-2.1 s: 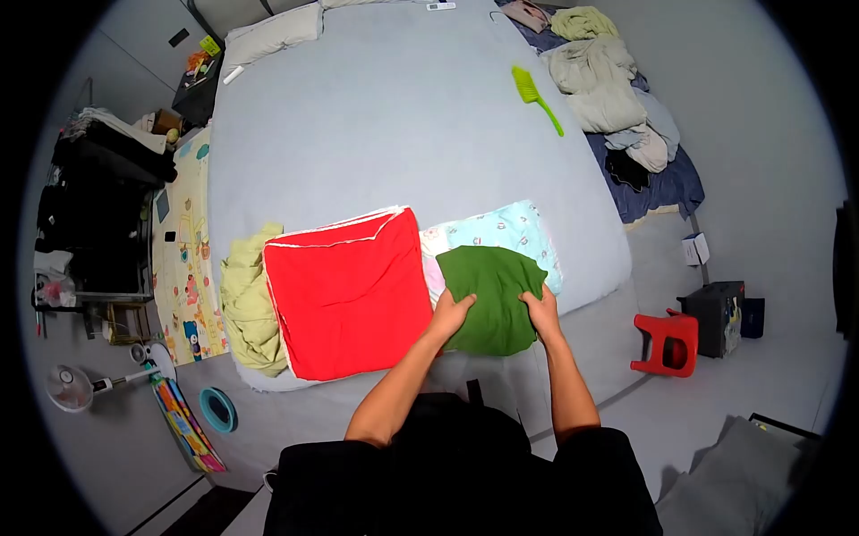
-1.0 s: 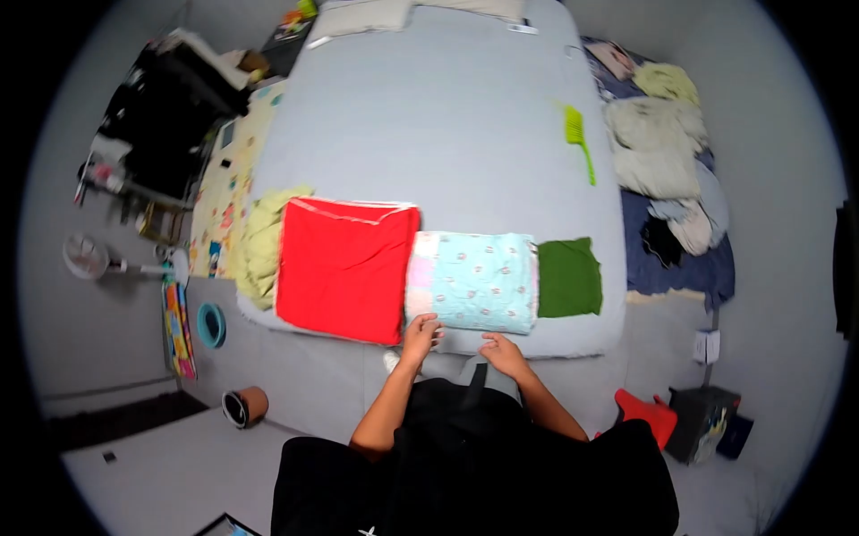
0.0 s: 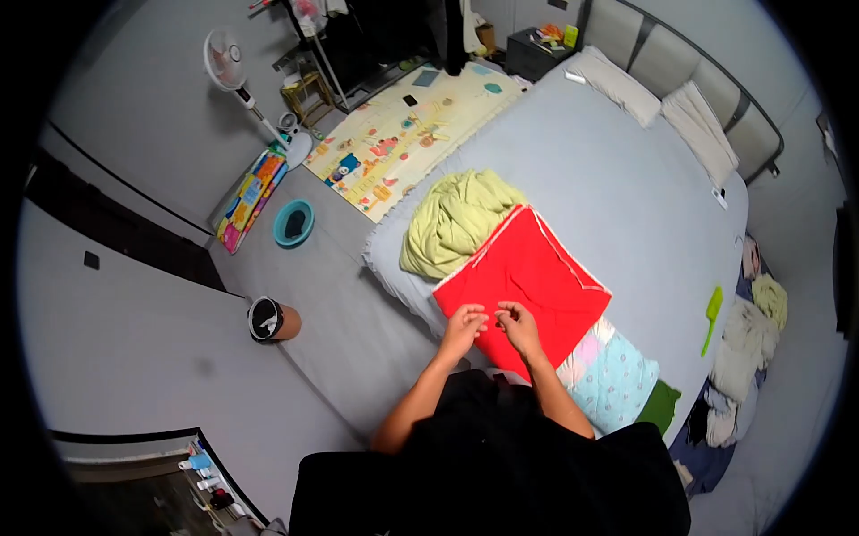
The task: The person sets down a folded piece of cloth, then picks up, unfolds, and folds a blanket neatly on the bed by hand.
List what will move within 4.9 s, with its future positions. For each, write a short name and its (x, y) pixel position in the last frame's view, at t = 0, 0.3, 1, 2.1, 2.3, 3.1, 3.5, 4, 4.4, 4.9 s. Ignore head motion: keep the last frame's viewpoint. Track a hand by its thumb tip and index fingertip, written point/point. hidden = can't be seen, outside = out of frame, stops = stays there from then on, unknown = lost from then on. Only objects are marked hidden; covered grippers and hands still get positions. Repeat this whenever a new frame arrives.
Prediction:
light green floral blanket: (454, 221) (454, 221) (462, 222) (497, 169) (485, 181) (551, 98) (512, 157) (506, 162) (505, 159) (490, 153)
left hand: (481, 315)/(481, 309) (467, 298)/(465, 294) (432, 244)/(420, 237) (424, 151)/(429, 153) (422, 148)/(416, 135) (485, 93)/(491, 87) (482, 197)/(491, 198) (472, 142)/(473, 154) (492, 166)/(500, 166) (467, 158)/(471, 163)
right hand: (498, 313)/(499, 305) (493, 295)/(493, 287) (482, 260)/(485, 260) (522, 192)/(505, 194) (512, 199)/(497, 201) (575, 162)/(567, 151) (509, 197)/(499, 199) (457, 187)/(460, 179) (523, 206)/(519, 206) (498, 148)/(492, 145)

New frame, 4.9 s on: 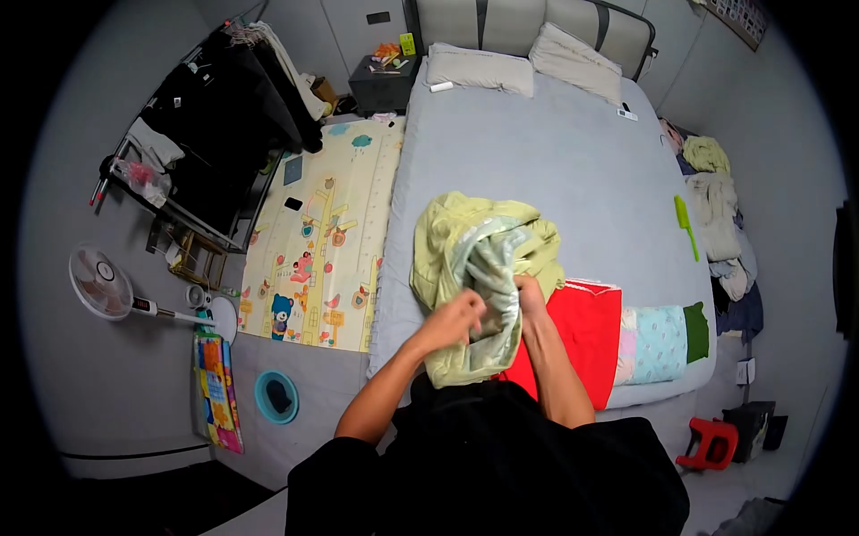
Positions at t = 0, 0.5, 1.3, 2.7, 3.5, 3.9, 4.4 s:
light green floral blanket: (483, 275) (490, 275) (494, 281) (521, 283) (467, 295) (485, 267) (464, 275)
left hand: (481, 311)/(482, 308) (485, 308)/(491, 301) (482, 344)/(478, 335) (515, 308)/(512, 302) (447, 349)/(448, 346) (315, 259)/(317, 262) (471, 309)/(475, 300)
right hand: (502, 276)/(491, 273) (521, 298)/(508, 287) (485, 347)/(478, 327) (533, 324)/(551, 279) (580, 271)/(582, 268) (654, 242)/(656, 242) (497, 319)/(494, 308)

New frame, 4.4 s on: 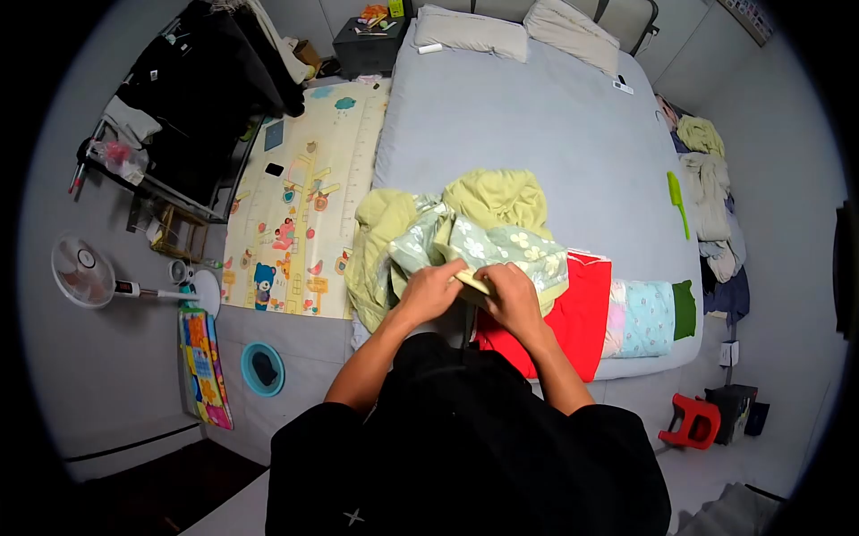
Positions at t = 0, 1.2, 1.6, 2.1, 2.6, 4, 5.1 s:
light green floral blanket: (454, 244) (434, 256) (432, 258) (429, 257) (427, 254) (428, 258) (426, 280)
left hand: (460, 281)/(465, 270) (405, 263)/(412, 240) (414, 277)/(408, 254) (415, 280)/(407, 255) (421, 277)/(430, 268) (440, 295)/(440, 276) (323, 365)/(325, 354)
right hand: (488, 292)/(486, 280) (464, 285)/(446, 288) (467, 289)/(467, 277) (458, 310)/(455, 306) (445, 300)/(439, 284) (441, 284)/(441, 290) (471, 309)/(481, 294)

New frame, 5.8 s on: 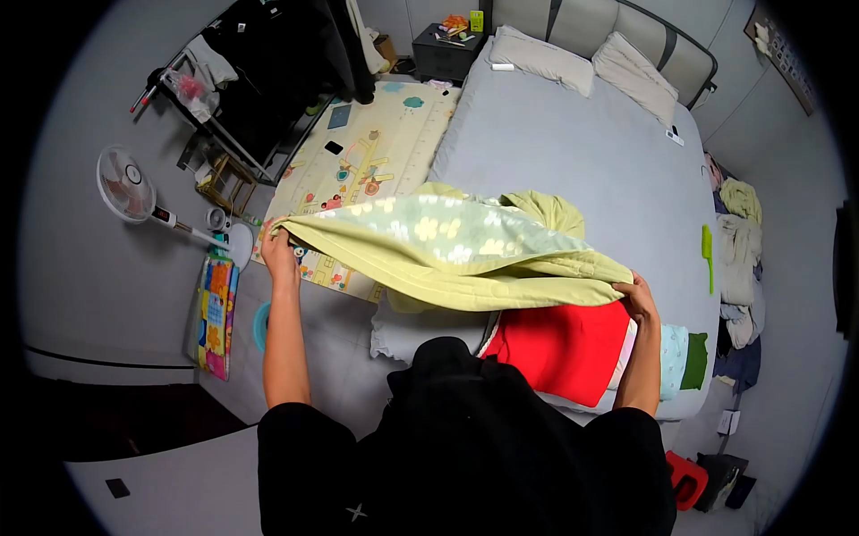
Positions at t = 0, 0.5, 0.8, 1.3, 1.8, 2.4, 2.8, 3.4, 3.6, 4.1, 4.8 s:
light green floral blanket: (456, 248) (480, 268) (508, 265) (494, 279) (499, 281) (708, 102) (579, 199) (577, 223) (567, 224) (568, 227) (605, 236)
left hand: (281, 227)/(280, 217) (266, 243)/(265, 235) (287, 247)/(285, 236) (326, 259)/(328, 253) (380, 291)/(395, 293) outside (425, 91)/(436, 83) (630, 229)/(637, 223) (627, 245)/(628, 236) (615, 278)/(618, 265) (660, 300)/(660, 282)
right hand: (617, 281)/(614, 272) (645, 304)/(646, 302) (685, 311)/(687, 313) (645, 345)/(636, 335) (618, 344)/(606, 331) (828, 214)/(826, 179) (742, 288)/(737, 271) (629, 243)/(638, 213) (629, 254)/(631, 247) (649, 290)/(653, 279) (688, 322)/(694, 320)

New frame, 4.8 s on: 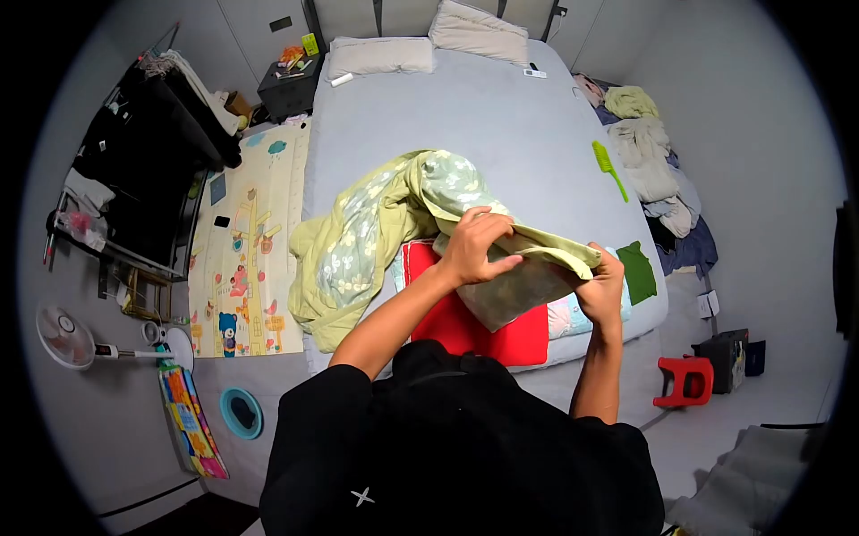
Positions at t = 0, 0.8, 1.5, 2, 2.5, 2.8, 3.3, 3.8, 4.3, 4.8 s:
light green floral blanket: (416, 221) (419, 216) (433, 221) (430, 218) (433, 214) (428, 212) stops
left hand: (517, 255)/(508, 236) (478, 248)/(479, 242) (487, 255)/(482, 253) (497, 271)/(500, 270) (498, 278)/(494, 276) (486, 254)/(490, 247) (494, 252)/(505, 241) (493, 274)/(499, 271) (476, 253)/(469, 254) (468, 226)/(456, 234)
right hand: (553, 266)/(562, 261) (532, 271)/(537, 254) (589, 257)/(595, 243) (582, 262)/(591, 243) (587, 254)/(587, 246) (573, 254)/(568, 251) (570, 250)/(566, 249) (569, 249)/(568, 244) (593, 249)/(592, 243) (567, 256)/(576, 244)

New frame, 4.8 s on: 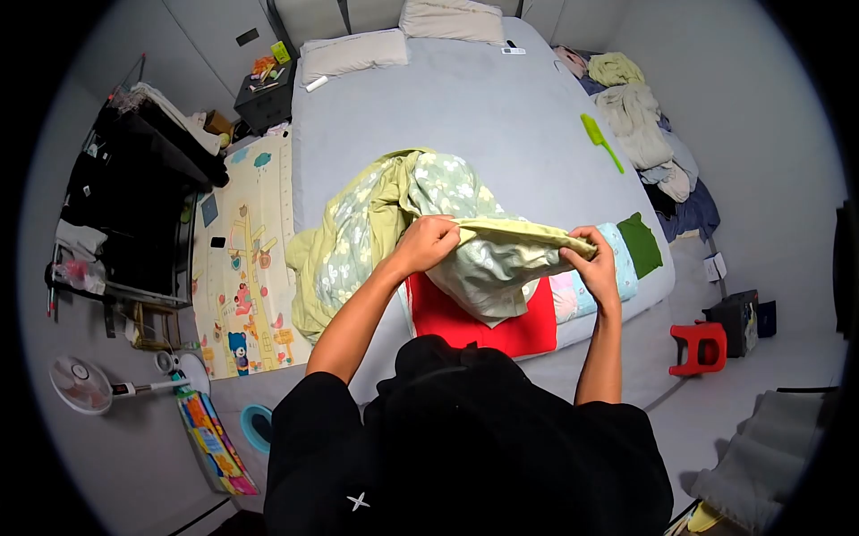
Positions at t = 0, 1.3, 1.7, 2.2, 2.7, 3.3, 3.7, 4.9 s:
light green floral blanket: (413, 214) (451, 209) (469, 197) (470, 205) (482, 200) (459, 214) (422, 238) (366, 271)
left hand: (455, 230)/(444, 239) (499, 221)/(506, 211) (506, 211)/(489, 211) (499, 225)/(516, 223) (470, 204)/(494, 189) (431, 203)/(434, 198) (511, 286)/(526, 254) (343, 305)/(335, 316)
right hand: (564, 249)/(572, 236) (674, 254)/(665, 258) (683, 262)/(687, 273) (676, 255)/(683, 268) (680, 256)/(687, 269) (707, 273)/(699, 269) (591, 219)/(588, 215) (408, 280)/(400, 275)

